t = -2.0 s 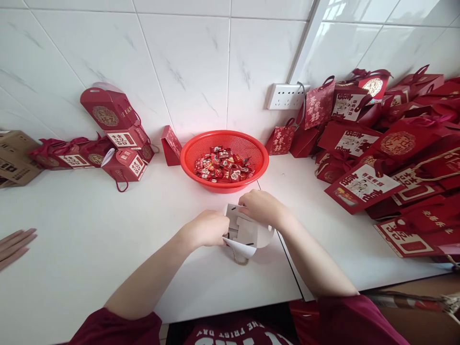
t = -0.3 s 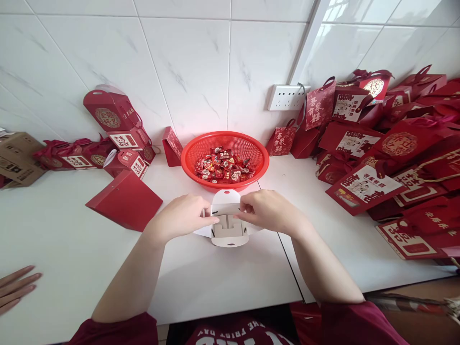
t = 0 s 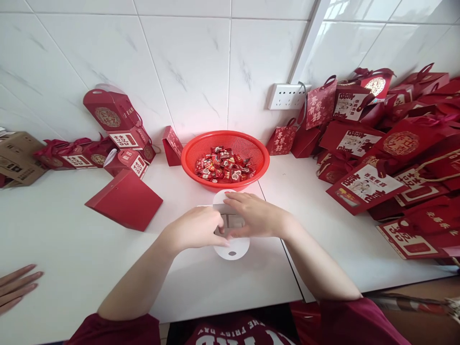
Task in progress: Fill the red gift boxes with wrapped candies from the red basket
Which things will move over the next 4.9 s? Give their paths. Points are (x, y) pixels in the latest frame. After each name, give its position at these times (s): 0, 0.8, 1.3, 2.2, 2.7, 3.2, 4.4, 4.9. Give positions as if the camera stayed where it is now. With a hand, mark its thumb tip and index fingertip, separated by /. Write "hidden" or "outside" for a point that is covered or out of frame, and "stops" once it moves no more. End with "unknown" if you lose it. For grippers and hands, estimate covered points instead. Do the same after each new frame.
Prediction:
red gift box with white interior and rope handle: (231, 228) (225, 227) (223, 228) (221, 226) stops
plain red triangular gift box: (127, 202) (127, 202) (132, 198) (149, 157) (150, 148) (149, 145) (145, 146) (145, 146)
left hand: (230, 244)/(216, 243) (202, 208)/(202, 201) (119, 198)/(108, 201) (151, 155)/(135, 150) (152, 146)/(137, 140) (151, 142)/(138, 135) (192, 152)/(191, 150) unknown

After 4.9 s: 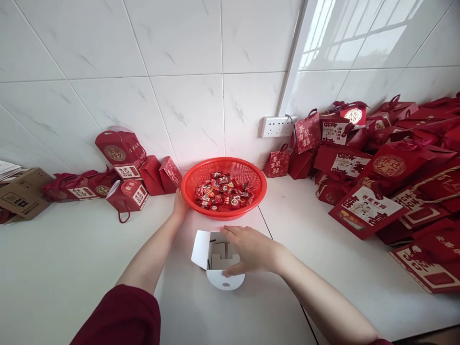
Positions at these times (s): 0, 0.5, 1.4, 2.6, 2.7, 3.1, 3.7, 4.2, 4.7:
dark red candy with round white emblem: hidden hidden hidden (224, 198) (223, 207) (222, 217) (225, 230) (225, 243) (225, 256)
right hand: (227, 277)/(218, 231) (230, 280)/(220, 235) (242, 194)/(239, 195) (231, 193)/(237, 194) (230, 200)/(239, 201) (220, 220)/(221, 216) (230, 230)/(227, 229) (233, 254)/(229, 263) (253, 189)/(245, 193)

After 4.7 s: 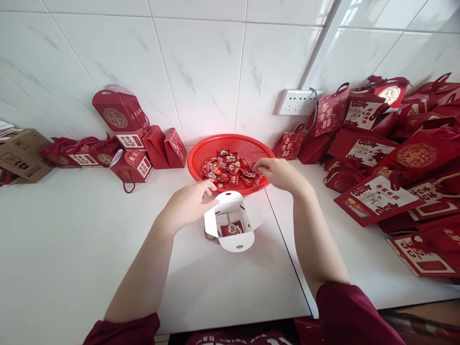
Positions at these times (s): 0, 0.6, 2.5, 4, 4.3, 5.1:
left hand: (218, 200)/(217, 194) (225, 206)/(223, 206) (222, 208)/(224, 209) (226, 189)/(227, 187) (229, 188)/(232, 184) (232, 192)/(232, 192)
right hand: (263, 168)/(254, 172) (236, 174)/(238, 171) (230, 174)/(231, 169) (233, 192)/(230, 184) (231, 193)/(231, 193) (233, 191)/(234, 194)

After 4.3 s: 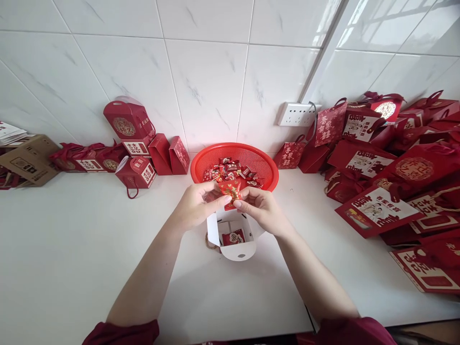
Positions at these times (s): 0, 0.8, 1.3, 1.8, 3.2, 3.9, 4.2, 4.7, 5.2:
red and gold wrapped candy: (230, 194) (234, 191) (237, 220) (226, 229) stops
left hand: (234, 197)/(236, 194) (236, 202)/(236, 201) (221, 212)/(218, 210) (218, 218)/(213, 223) (221, 198)/(221, 198) (217, 197)/(213, 194) stops
right hand: (236, 202)/(235, 203) (237, 200)/(238, 204) (249, 215)/(247, 215) (241, 214)/(235, 218) (271, 191)/(270, 196) (224, 197)/(225, 193) (219, 199)/(223, 200) (221, 200)/(222, 198) unknown

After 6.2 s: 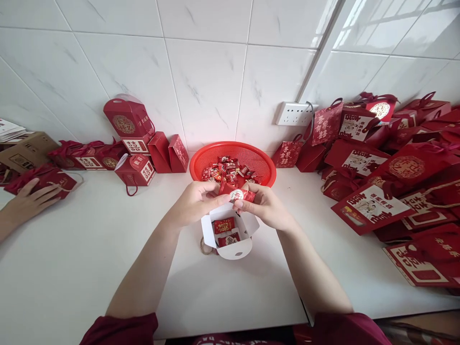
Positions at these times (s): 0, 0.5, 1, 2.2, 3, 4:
left hand: (232, 195)/(231, 199) (233, 198)/(229, 206) (217, 194)/(212, 202) (215, 212)/(221, 215) (216, 211)/(223, 212) (219, 238)/(228, 222)
right hand: (236, 204)/(241, 203) (238, 202)/(237, 201) (244, 203)/(242, 200) (237, 230)/(235, 238) (267, 198)/(261, 185) (246, 230)/(237, 226)

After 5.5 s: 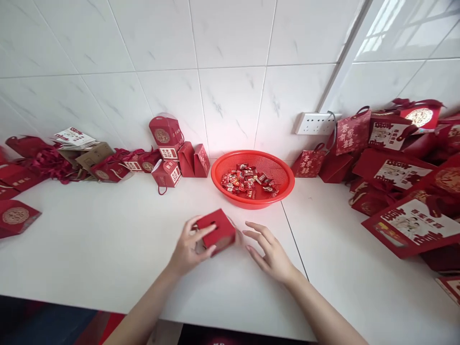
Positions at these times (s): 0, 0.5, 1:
red gift box with white interior and rope handle: (216, 233) (174, 190) (145, 161)
right hand: (250, 248)/(243, 232) (259, 239)/(253, 227) (259, 238)/(251, 229)

